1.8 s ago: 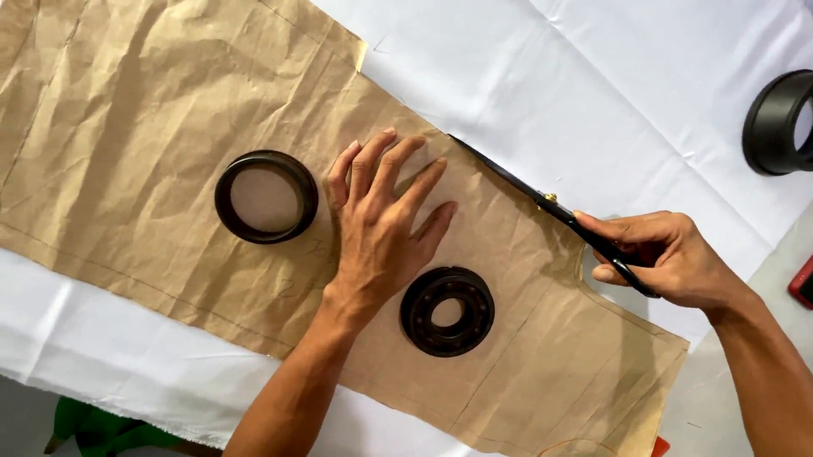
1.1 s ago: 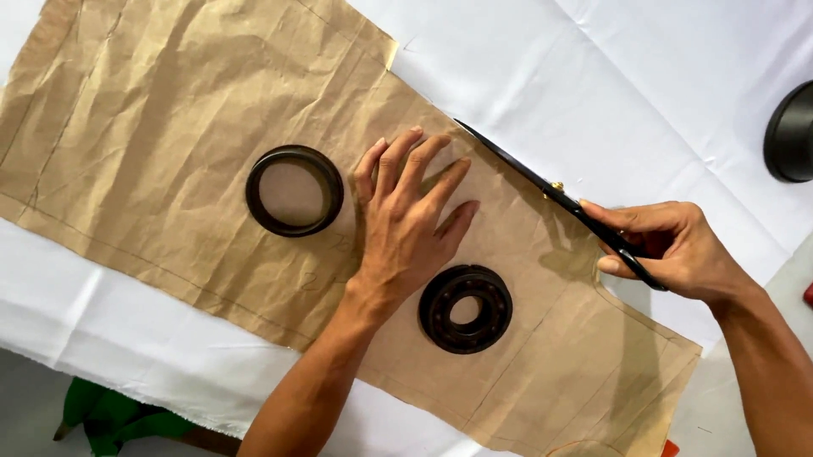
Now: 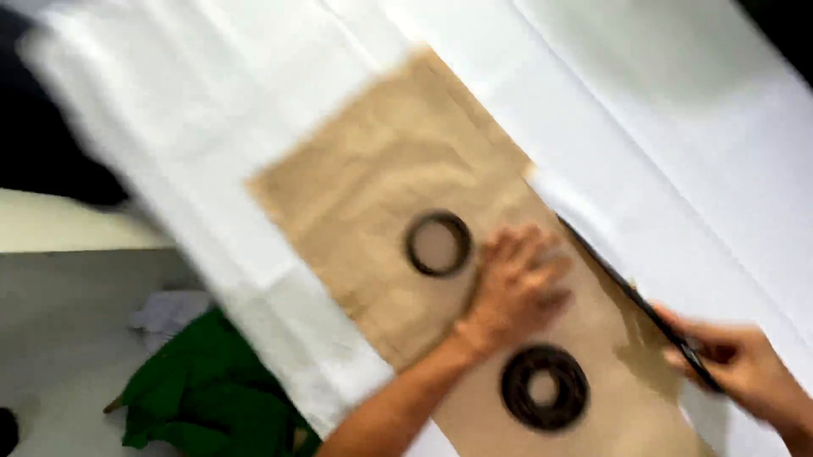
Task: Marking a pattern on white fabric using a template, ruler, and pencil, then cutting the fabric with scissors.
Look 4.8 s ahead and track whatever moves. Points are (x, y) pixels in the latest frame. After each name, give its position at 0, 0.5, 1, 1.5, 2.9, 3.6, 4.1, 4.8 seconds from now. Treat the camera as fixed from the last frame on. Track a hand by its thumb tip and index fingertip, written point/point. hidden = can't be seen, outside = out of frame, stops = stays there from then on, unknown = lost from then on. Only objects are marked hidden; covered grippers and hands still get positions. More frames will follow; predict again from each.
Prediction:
black-handled tailor's scissors: (639, 302) (636, 287) (656, 296) (641, 308) (626, 295) (625, 292) (627, 300) (615, 292)
left hand: (570, 286)/(570, 261) (569, 297)/(570, 263) (556, 300)/(565, 274) (563, 290)/(571, 262) (561, 289)/(566, 268) (504, 212)/(514, 209) (516, 193)/(522, 186) (514, 206)/(532, 184)
right hand: (669, 358)/(657, 311) (661, 343)/(651, 296) (690, 355)/(671, 306) (668, 365)/(653, 318) (659, 359)/(641, 307) (657, 353)/(648, 308) (656, 357)/(645, 316) (651, 354)/(633, 306)

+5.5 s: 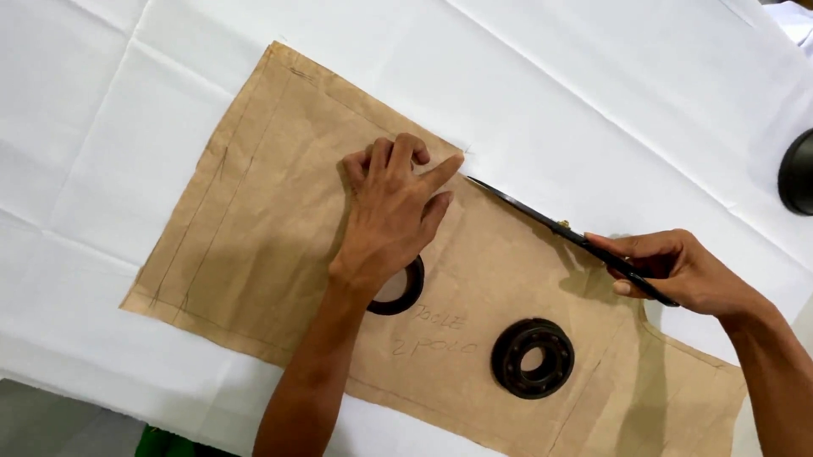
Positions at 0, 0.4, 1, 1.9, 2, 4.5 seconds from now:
left hand: (443, 194)/(460, 166) (443, 195)/(459, 166) (441, 194)/(460, 166) (441, 197)/(460, 166) (442, 195)/(461, 167) outside

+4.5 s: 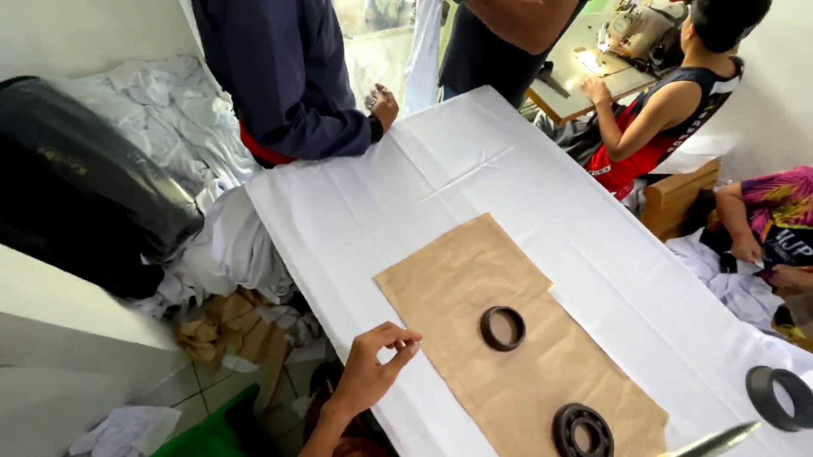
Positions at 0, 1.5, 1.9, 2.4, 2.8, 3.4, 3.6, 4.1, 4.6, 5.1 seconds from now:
black-handled tailor's scissors: hidden hidden hidden outside (529, 383) (552, 354) (544, 343) (533, 329) (563, 353) (593, 358)
left hand: (417, 345)/(424, 337) (417, 43)/(418, 44) (422, 53)/(423, 54) unknown

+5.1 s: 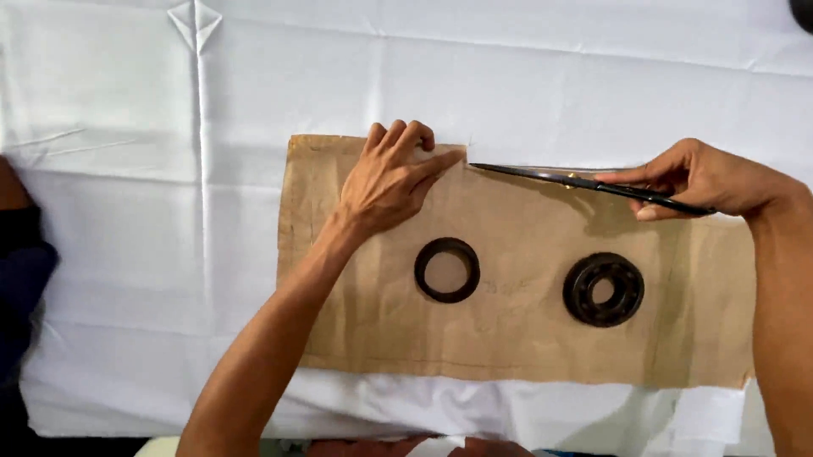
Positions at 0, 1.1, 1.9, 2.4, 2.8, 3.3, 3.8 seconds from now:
black-handled tailor's scissors: (577, 182) (569, 179) (574, 220) (529, 237) (502, 246) (481, 257) (479, 255)
right hand: (637, 219)/(598, 184) (630, 211)/(595, 178) (620, 285)/(597, 226) (546, 298)/(543, 255) (520, 317)/(519, 267) (474, 321)/(495, 274) (463, 315)/(487, 272)

